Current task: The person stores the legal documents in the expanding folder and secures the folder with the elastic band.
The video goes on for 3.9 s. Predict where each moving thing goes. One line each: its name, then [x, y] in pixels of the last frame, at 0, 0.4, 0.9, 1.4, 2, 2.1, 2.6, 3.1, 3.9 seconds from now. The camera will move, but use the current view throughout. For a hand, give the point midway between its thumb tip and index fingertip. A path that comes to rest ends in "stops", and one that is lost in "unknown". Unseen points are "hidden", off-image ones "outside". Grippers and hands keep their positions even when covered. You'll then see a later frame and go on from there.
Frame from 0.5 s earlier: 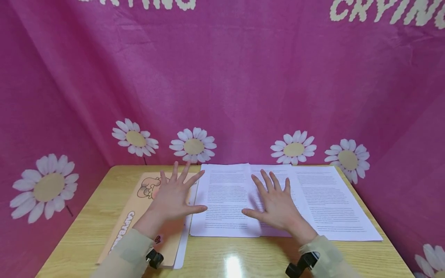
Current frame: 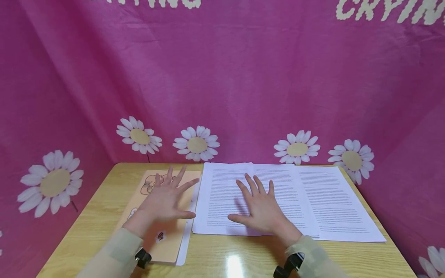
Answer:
left hand: [201, 194] [196, 201] [196, 207] [196, 211] [196, 213] [195, 213] [193, 211] [190, 208] [177, 193]
right hand: [235, 194] [220, 202] [201, 216] [192, 223] [190, 225] unknown

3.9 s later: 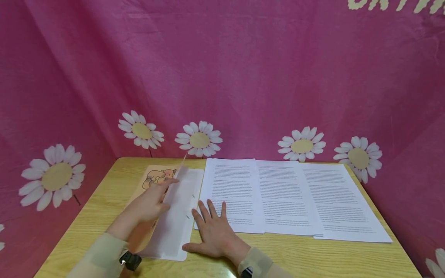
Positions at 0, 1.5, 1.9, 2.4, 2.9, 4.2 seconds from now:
peach cartoon expanding folder: [157, 210] [147, 207] stops
left hand: [179, 189] [146, 177] [149, 178] stops

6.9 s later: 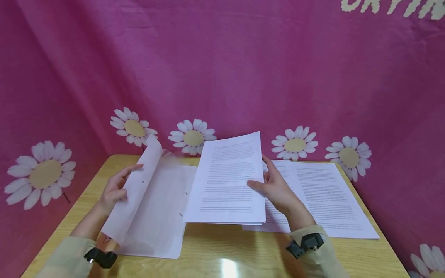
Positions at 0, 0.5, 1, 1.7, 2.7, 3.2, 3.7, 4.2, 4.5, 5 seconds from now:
stack of printed documents: [229, 181] [209, 177] [192, 187] [186, 192] [176, 191] [173, 192] [169, 193] [168, 193] [164, 193] [160, 193]
right hand: [255, 167] [237, 162] [220, 168] [216, 173] [204, 170] [200, 171] [194, 172] [200, 177] [194, 177] [187, 177]

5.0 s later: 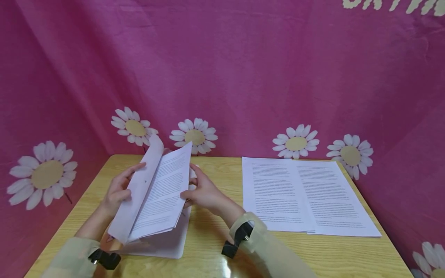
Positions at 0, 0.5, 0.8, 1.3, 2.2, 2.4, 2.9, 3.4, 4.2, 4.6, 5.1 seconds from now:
right hand: [188, 176] [192, 175] [194, 177] [182, 179] [175, 181] [173, 183] [173, 185] [204, 181] [274, 172] [288, 178] [293, 182]

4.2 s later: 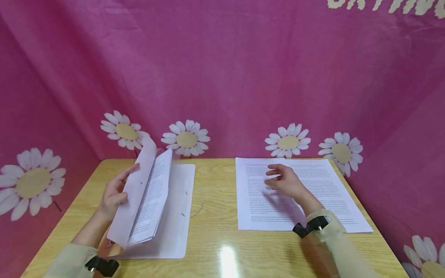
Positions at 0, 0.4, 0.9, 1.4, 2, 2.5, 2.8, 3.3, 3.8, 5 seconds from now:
stack of printed documents: [268, 192] [268, 192] [268, 192] [267, 193] [262, 194] [260, 197] [256, 193] [240, 186] [220, 188] [200, 190]
right hand: [267, 172] [281, 177] [287, 181] [287, 186] [283, 178] [281, 181] [278, 176] [267, 171] [249, 171] [228, 173]

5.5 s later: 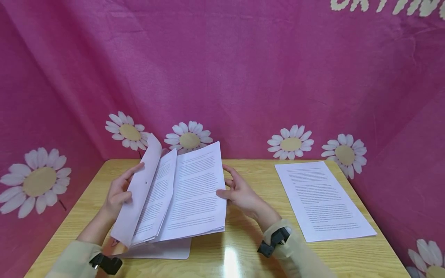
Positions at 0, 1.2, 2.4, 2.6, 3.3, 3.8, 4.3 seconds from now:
stack of printed documents: [195, 192] [185, 197] [178, 198] stops
right hand: [222, 176] [208, 182] [193, 187] [194, 187] [189, 187] stops

